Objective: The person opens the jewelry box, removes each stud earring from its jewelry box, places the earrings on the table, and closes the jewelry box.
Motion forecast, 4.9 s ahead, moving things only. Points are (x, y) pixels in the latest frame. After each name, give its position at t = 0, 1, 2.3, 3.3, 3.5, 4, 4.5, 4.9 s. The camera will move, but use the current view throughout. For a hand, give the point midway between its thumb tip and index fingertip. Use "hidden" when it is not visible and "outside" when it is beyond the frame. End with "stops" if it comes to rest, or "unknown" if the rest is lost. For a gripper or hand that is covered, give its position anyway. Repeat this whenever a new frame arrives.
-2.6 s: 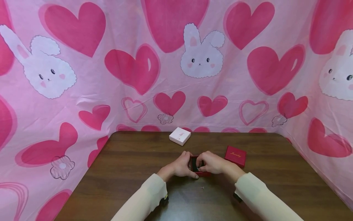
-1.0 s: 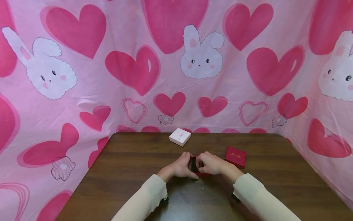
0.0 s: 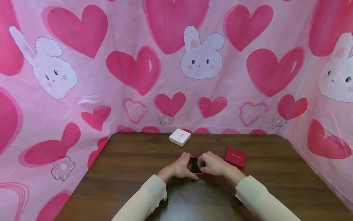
small stud earring: hidden (200, 166) (202, 170) hidden hidden hidden (205, 181) (208, 188)
right hand: (200, 172) (202, 169) (203, 172) (203, 176) (203, 176) (204, 179) (205, 184) (208, 190)

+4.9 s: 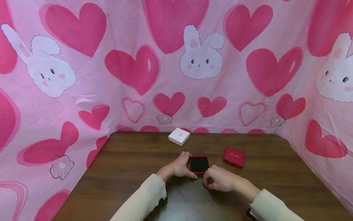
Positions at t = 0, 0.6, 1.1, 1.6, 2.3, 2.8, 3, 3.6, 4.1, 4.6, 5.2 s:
red lid with gold lettering: (234, 156) (234, 156) (234, 156) (234, 156) (234, 156) (234, 156) (234, 156) (233, 155) (233, 155) (232, 156) (226, 155)
right hand: (207, 190) (207, 189) (207, 181) (210, 174) (219, 162) (225, 161) (228, 161) (232, 160) (234, 158) (233, 159) (226, 158)

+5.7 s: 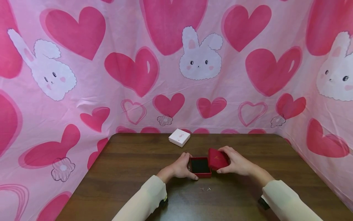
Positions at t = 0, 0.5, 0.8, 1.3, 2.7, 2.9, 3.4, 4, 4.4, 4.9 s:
red jewelry box base: (200, 167) (199, 167) (198, 167) (196, 167) (193, 168) (192, 168) (195, 174) stops
red lid with gold lettering: (218, 160) (214, 163) (213, 164) (209, 164) (202, 164) stops
right hand: (219, 163) (215, 166) (214, 167) (209, 168) (202, 168) stops

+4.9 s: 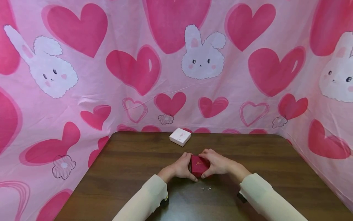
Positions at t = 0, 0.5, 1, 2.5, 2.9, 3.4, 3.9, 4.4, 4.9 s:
red jewelry box base: (197, 176) (197, 177) (198, 177) (203, 177) (204, 174) (207, 166) (217, 155) (226, 148) (227, 148)
red lid with gold lettering: (200, 164) (199, 166) (200, 165) (203, 165) (204, 162) (207, 155) (218, 145) (228, 140) (230, 141)
left hand: (197, 171) (196, 172) (198, 170) (197, 169) (197, 165) (200, 161) (192, 156) (184, 140) (182, 139)
right hand: (200, 169) (199, 170) (200, 169) (204, 169) (206, 165) (209, 159) (222, 149) (231, 143) (234, 144)

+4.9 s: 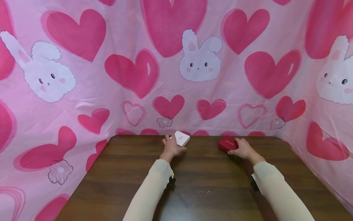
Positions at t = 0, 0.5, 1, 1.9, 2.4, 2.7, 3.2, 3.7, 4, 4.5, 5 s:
white jewelry box: (181, 139) (181, 138) (180, 139) (187, 144) (192, 147) (195, 150) (197, 155) (198, 159) (199, 161) (200, 165) (200, 166)
left hand: (180, 142) (178, 143) (177, 144) (183, 149) (187, 152) (190, 155) (192, 160) (194, 164) (194, 166) (195, 169) (194, 169)
right hand: (233, 147) (234, 148) (231, 149) (222, 154) (210, 153) (205, 155) (203, 157) (203, 161) (203, 163) (204, 166) (204, 167)

